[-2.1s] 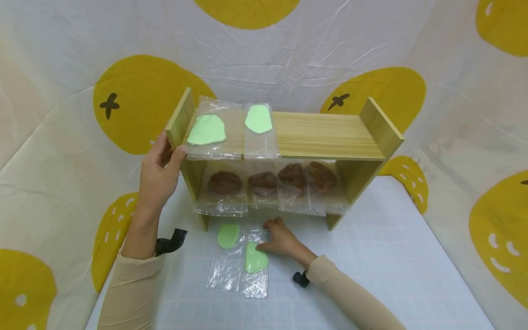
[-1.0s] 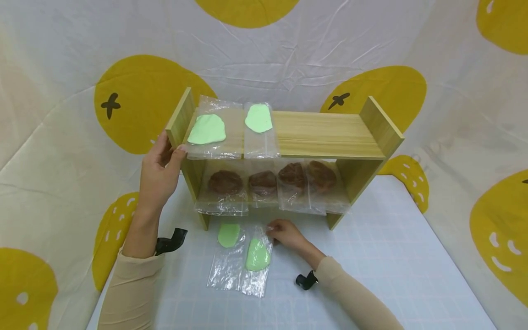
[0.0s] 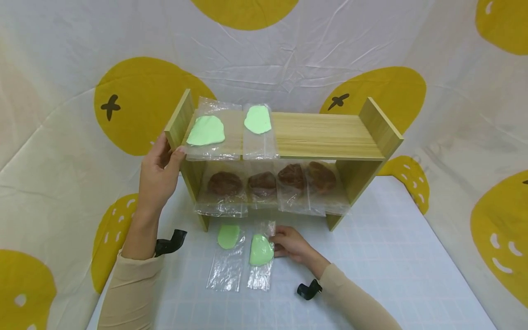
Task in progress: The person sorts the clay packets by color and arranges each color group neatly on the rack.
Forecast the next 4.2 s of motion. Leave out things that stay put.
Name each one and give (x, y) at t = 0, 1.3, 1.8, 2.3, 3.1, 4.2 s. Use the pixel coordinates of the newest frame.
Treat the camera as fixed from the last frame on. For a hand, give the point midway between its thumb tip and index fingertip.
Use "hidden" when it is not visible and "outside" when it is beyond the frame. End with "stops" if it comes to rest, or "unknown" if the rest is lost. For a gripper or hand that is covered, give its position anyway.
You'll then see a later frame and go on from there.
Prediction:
clear packet of triangular green clay: (262, 255) (266, 256) (271, 256) (286, 243) (323, 176) (305, 120)
right hand: (266, 239) (271, 249) (279, 251) (296, 236) (338, 167) (318, 105)

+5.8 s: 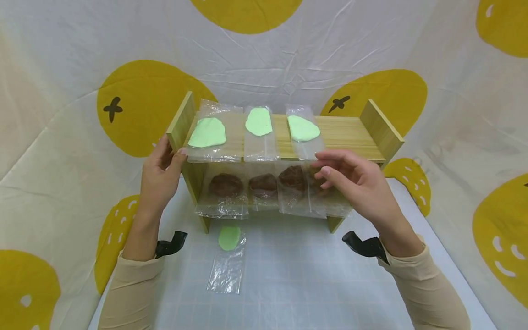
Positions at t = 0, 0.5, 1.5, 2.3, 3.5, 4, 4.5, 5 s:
clear packet of rounded green clay: (228, 258) (228, 258) (228, 258) (228, 258) (233, 250) (235, 251) (239, 252) (246, 258)
right hand: (320, 166) (301, 197) (255, 247) (247, 233) (247, 229) (249, 232) (253, 233) (256, 234)

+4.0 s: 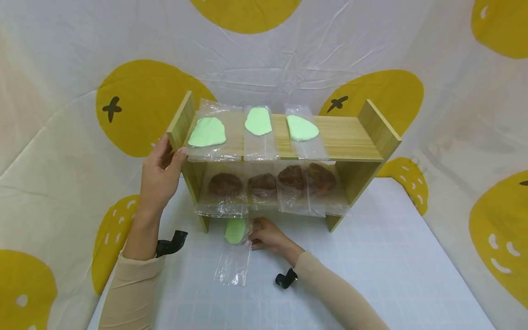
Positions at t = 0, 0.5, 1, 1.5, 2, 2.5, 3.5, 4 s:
clear packet of rounded green clay: (235, 250) (239, 251) (246, 256) (257, 258) (278, 245) (307, 228) (371, 126) (363, 107)
right hand: (249, 232) (252, 232) (255, 233) (265, 233) (287, 222) (320, 205) (395, 93) (383, 74)

